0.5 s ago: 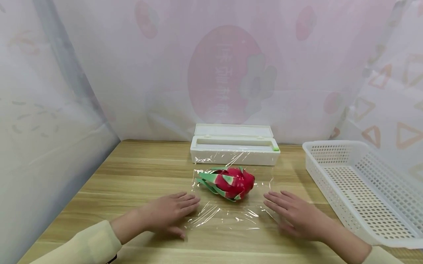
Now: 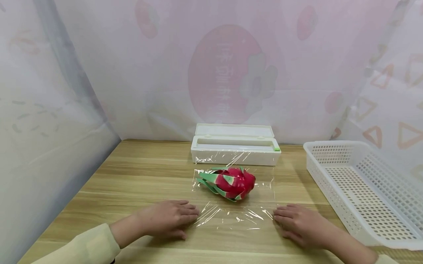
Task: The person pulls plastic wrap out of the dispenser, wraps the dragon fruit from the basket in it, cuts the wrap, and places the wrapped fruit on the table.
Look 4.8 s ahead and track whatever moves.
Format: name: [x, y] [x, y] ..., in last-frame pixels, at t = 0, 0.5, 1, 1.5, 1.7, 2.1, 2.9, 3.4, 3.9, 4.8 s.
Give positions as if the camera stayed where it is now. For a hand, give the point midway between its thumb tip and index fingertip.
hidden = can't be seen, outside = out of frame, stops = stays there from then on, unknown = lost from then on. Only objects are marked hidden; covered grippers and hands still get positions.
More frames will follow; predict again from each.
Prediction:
clear plastic wrap sheet: [235, 194] [235, 194] [234, 194] [235, 194] [234, 193] [235, 190] [235, 185] [236, 182] stops
left hand: [188, 225] [186, 226] [186, 226] [182, 223] [184, 222] [188, 214] [188, 196] [189, 188] [191, 182] [202, 206]
right hand: [270, 225] [273, 227] [272, 226] [273, 225] [273, 224] [274, 217] [276, 201] [272, 191] [271, 188] [270, 183]

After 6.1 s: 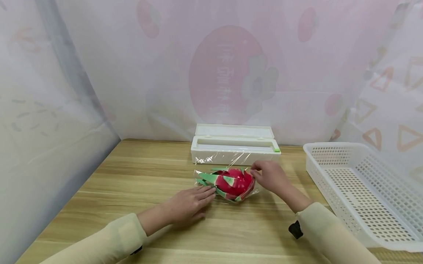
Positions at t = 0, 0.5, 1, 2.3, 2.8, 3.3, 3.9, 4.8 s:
red and green dragon fruit: [229, 184] [229, 184] [230, 184] [231, 183] [231, 183] [231, 183] [231, 180] [229, 175]
left hand: [206, 204] [206, 206] [208, 204] [217, 182] [217, 180] [217, 180] [218, 173] [219, 166]
right hand: [245, 171] [244, 173] [240, 181] [237, 183] [236, 183] [236, 182] [238, 176] [237, 173]

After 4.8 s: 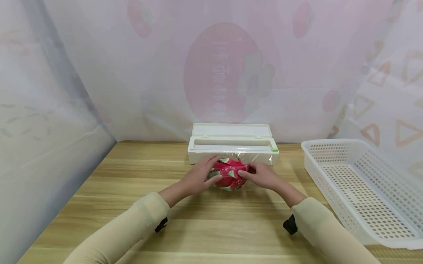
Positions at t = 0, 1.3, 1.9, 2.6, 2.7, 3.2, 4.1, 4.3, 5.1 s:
right hand: [235, 173] [239, 160] [232, 171] [228, 169] [228, 169] [228, 169] [230, 172] stops

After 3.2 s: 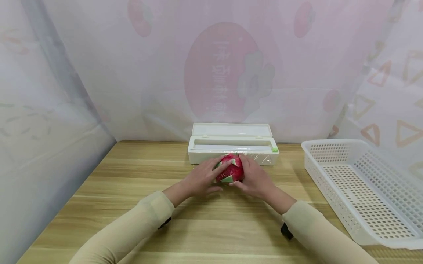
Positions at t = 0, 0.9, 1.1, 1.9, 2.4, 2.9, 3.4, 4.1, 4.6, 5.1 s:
red and green dragon fruit: [228, 169] [229, 173] [229, 173] [231, 176] [230, 176] [230, 176] [230, 179] [229, 182] stops
clear plastic wrap sheet: [231, 166] [231, 169] [231, 169] [233, 172] [232, 172] [232, 172] [233, 175] stops

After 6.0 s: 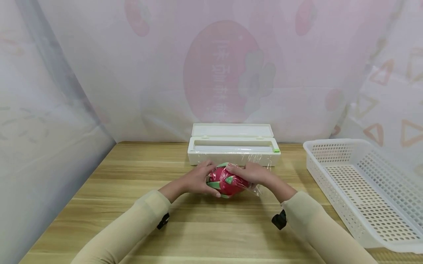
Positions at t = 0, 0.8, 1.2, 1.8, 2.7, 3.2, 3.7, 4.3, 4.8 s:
left hand: [216, 182] [217, 176] [216, 174] [215, 175] [216, 173] [213, 170] [212, 169] [213, 166] [213, 161]
right hand: [228, 173] [225, 173] [226, 172] [227, 171] [228, 170] [226, 169] [229, 168] [234, 167] [241, 162]

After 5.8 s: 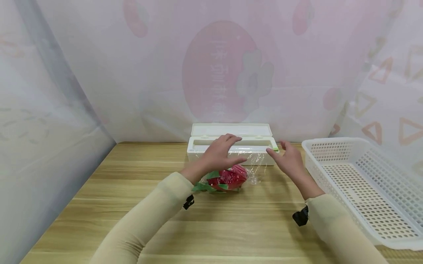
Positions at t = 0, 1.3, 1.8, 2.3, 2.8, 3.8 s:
left hand: [238, 148] [264, 147] [266, 148] stops

